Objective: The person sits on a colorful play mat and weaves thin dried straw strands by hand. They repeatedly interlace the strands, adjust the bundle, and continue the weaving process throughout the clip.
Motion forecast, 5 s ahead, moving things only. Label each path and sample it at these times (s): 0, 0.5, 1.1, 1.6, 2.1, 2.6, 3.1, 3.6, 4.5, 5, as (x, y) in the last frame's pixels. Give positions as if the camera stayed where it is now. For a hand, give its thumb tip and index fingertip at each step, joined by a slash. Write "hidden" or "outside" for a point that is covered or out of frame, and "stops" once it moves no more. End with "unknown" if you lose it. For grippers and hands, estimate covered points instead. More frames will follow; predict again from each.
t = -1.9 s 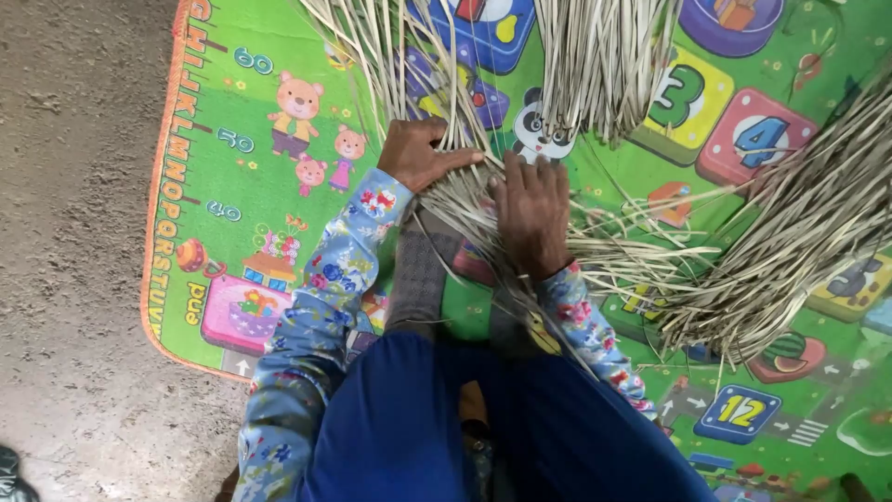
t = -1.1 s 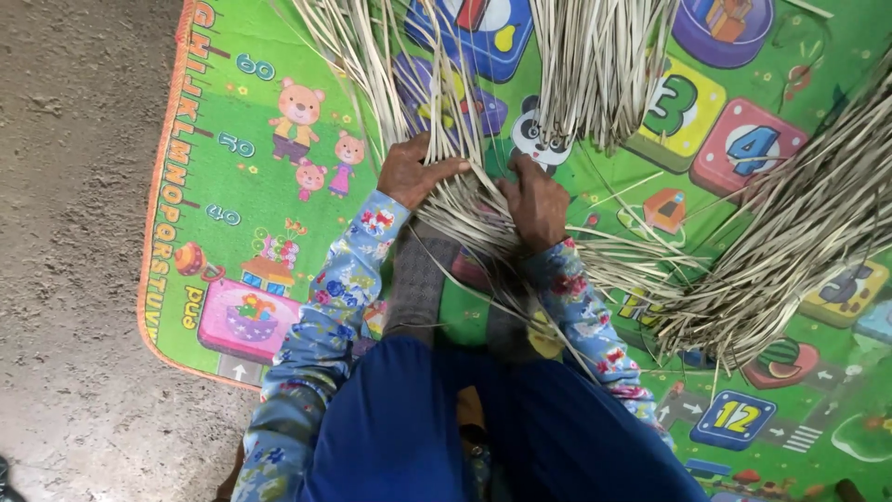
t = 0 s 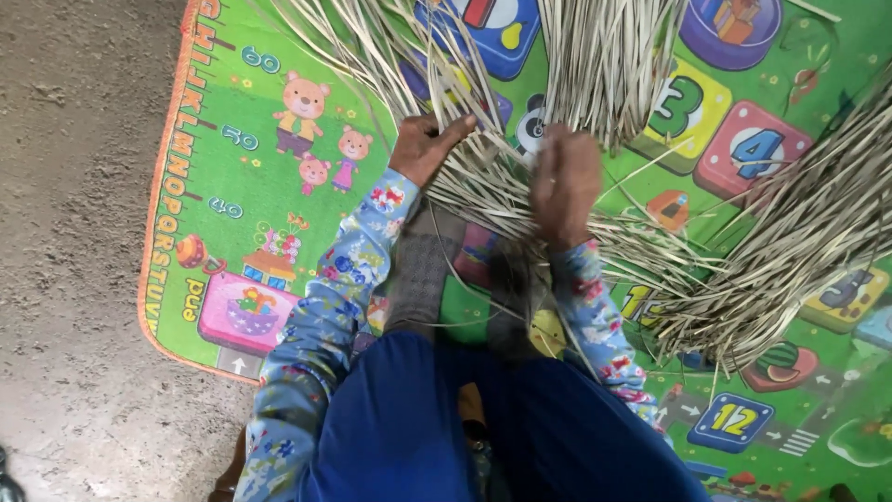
partly woven straw bundle: (478, 174) (459, 170) (454, 170) (472, 171) (459, 169) (461, 168) (463, 168) (467, 165) (474, 167) (473, 173)
left hand: (470, 116)/(432, 159) (454, 157)/(437, 143) (440, 130)/(437, 153) (464, 141)/(450, 153) (468, 131)/(465, 136) (466, 128)/(449, 148) (474, 126)/(460, 139) (464, 122)/(459, 137) (476, 140)/(472, 121) (478, 153)/(460, 131)
right hand: (548, 141)/(546, 143) (469, 169)/(469, 157) (471, 171)/(469, 161) (505, 160)/(499, 150) (479, 161)/(473, 132) (482, 156)/(480, 147) (477, 152)/(477, 154) (480, 169)/(481, 173) (499, 143)/(492, 125) (494, 140)/(484, 135)

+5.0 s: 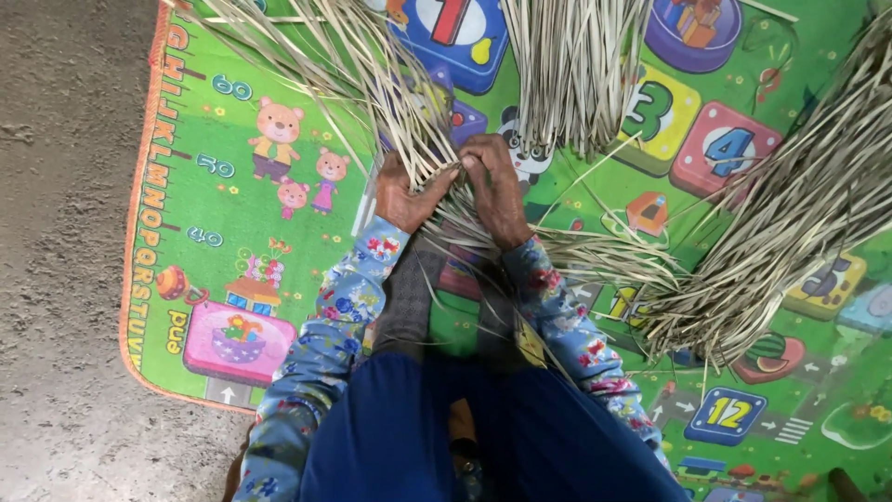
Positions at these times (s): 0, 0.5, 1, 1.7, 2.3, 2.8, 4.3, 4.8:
partly woven straw bundle: (449, 188) (446, 200) (456, 195) (450, 190) (460, 195) (459, 192) (436, 193) (428, 190)
single straw strand: hidden hidden hidden hidden (493, 59) (451, 80) hidden (498, 93)
left hand: (453, 169)/(434, 148) (448, 180)/(424, 171) (445, 177)/(423, 174) (404, 163)/(415, 175) (469, 175)/(488, 153) (460, 185)/(463, 171) (422, 183)/(415, 183) (423, 181)/(419, 180)
right hand: (467, 156)/(456, 151) (465, 166)/(453, 167) (510, 131)/(531, 136) (529, 122)/(534, 121) (493, 183)/(492, 184) (474, 180)/(469, 177) (443, 170)/(446, 173) (428, 175)/(421, 171)

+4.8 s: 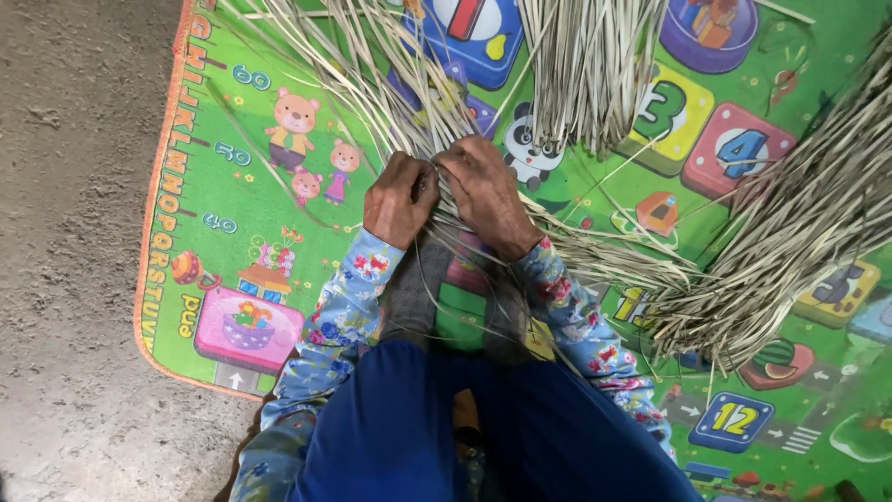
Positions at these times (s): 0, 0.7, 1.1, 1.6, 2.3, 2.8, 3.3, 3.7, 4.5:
partly woven straw bundle: (440, 181) (442, 173) (444, 174) (442, 179) (450, 166) (450, 180) (445, 167) (440, 157) (440, 167)
single straw strand: (513, 86) (514, 77) (518, 78) (520, 91) (514, 98) (509, 86) (506, 86) (512, 80) (507, 69)
right hand: (441, 166)/(434, 162) (442, 169)/(440, 155) (445, 166)/(442, 153) (444, 159)/(440, 152) (443, 200)/(442, 189) (466, 162)/(474, 155) (442, 187)/(454, 184) (441, 158)/(437, 158) (440, 154)/(442, 147)

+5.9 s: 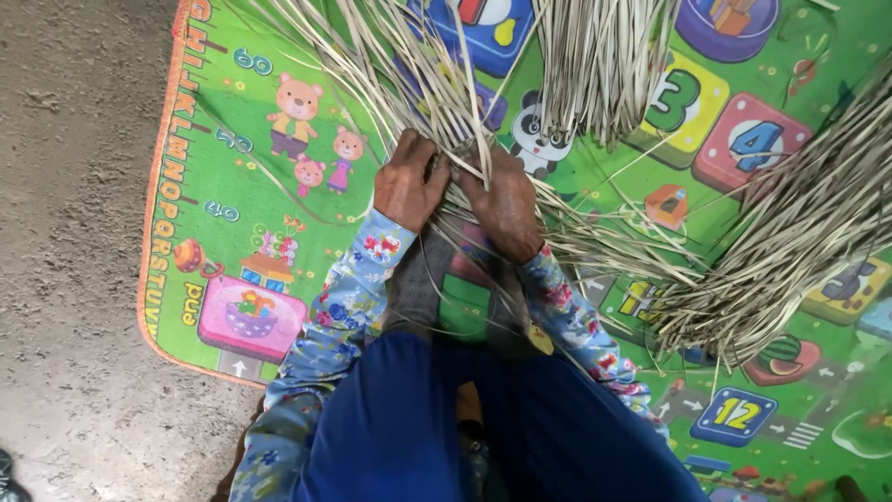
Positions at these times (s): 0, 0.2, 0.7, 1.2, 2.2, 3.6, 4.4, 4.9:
single straw strand: (513, 67) (510, 64) (505, 49) (497, 56) hidden hidden hidden hidden
right hand: (449, 171)/(468, 161) (449, 176)/(463, 167) (442, 169)/(441, 170) (447, 147)/(457, 140) (474, 162)/(487, 142) (453, 177)/(480, 163) (450, 155)/(463, 140) (457, 149)/(473, 121)

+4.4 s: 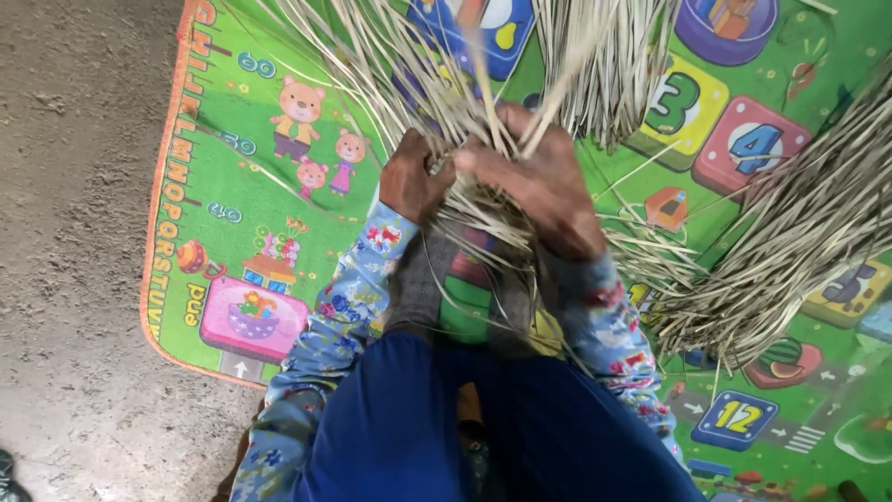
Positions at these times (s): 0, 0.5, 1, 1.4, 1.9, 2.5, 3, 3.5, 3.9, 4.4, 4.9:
left hand: (459, 161)/(434, 166) (452, 160)/(445, 156) (449, 155)/(428, 164) (454, 158)/(427, 164) (451, 158)/(431, 159) (458, 153)/(430, 163) (459, 160)/(440, 147) (456, 148)/(434, 155) (459, 149)/(435, 139) (462, 148)/(441, 146) (456, 152)/(436, 162)
right hand: (450, 155)/(462, 140) (457, 151)/(473, 123) (462, 165)/(472, 178) (486, 165)/(484, 171) (465, 179)/(491, 159) (465, 145)/(464, 135) (452, 128)/(460, 120) (476, 167)/(474, 171) (463, 179)/(474, 162) (462, 168)/(472, 158) (462, 130)/(468, 122)

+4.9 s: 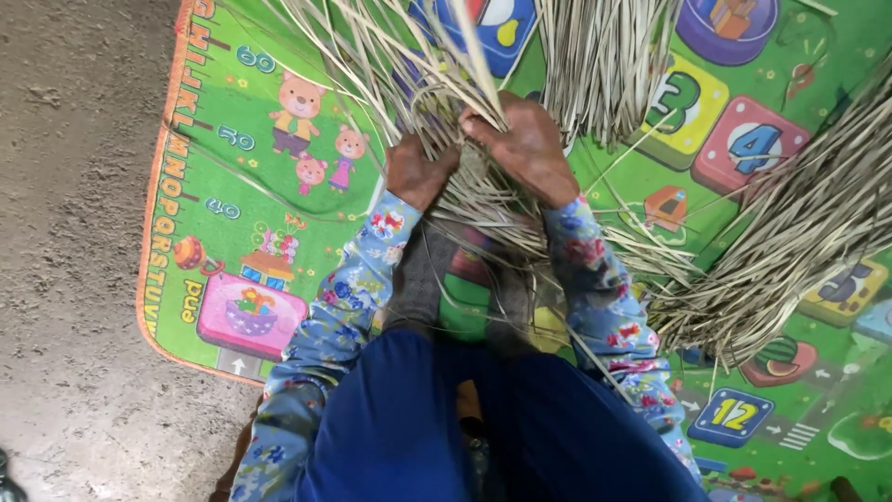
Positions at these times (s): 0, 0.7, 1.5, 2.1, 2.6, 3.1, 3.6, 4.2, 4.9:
left hand: (458, 148)/(436, 157) (457, 151)/(431, 137) (460, 141)/(442, 145) (459, 150)/(443, 155) (466, 151)/(451, 148) (452, 140)/(439, 138) (472, 141)/(446, 121) (479, 134)/(457, 124) (471, 146)/(459, 131)
right hand: (464, 124)/(470, 117) (446, 121)/(450, 114) (505, 143)/(488, 150) (467, 168)/(499, 140) (451, 149)/(461, 153) (502, 142)/(503, 127) (510, 194)/(591, 103) (422, 234)/(405, 219) (426, 210)/(482, 163)

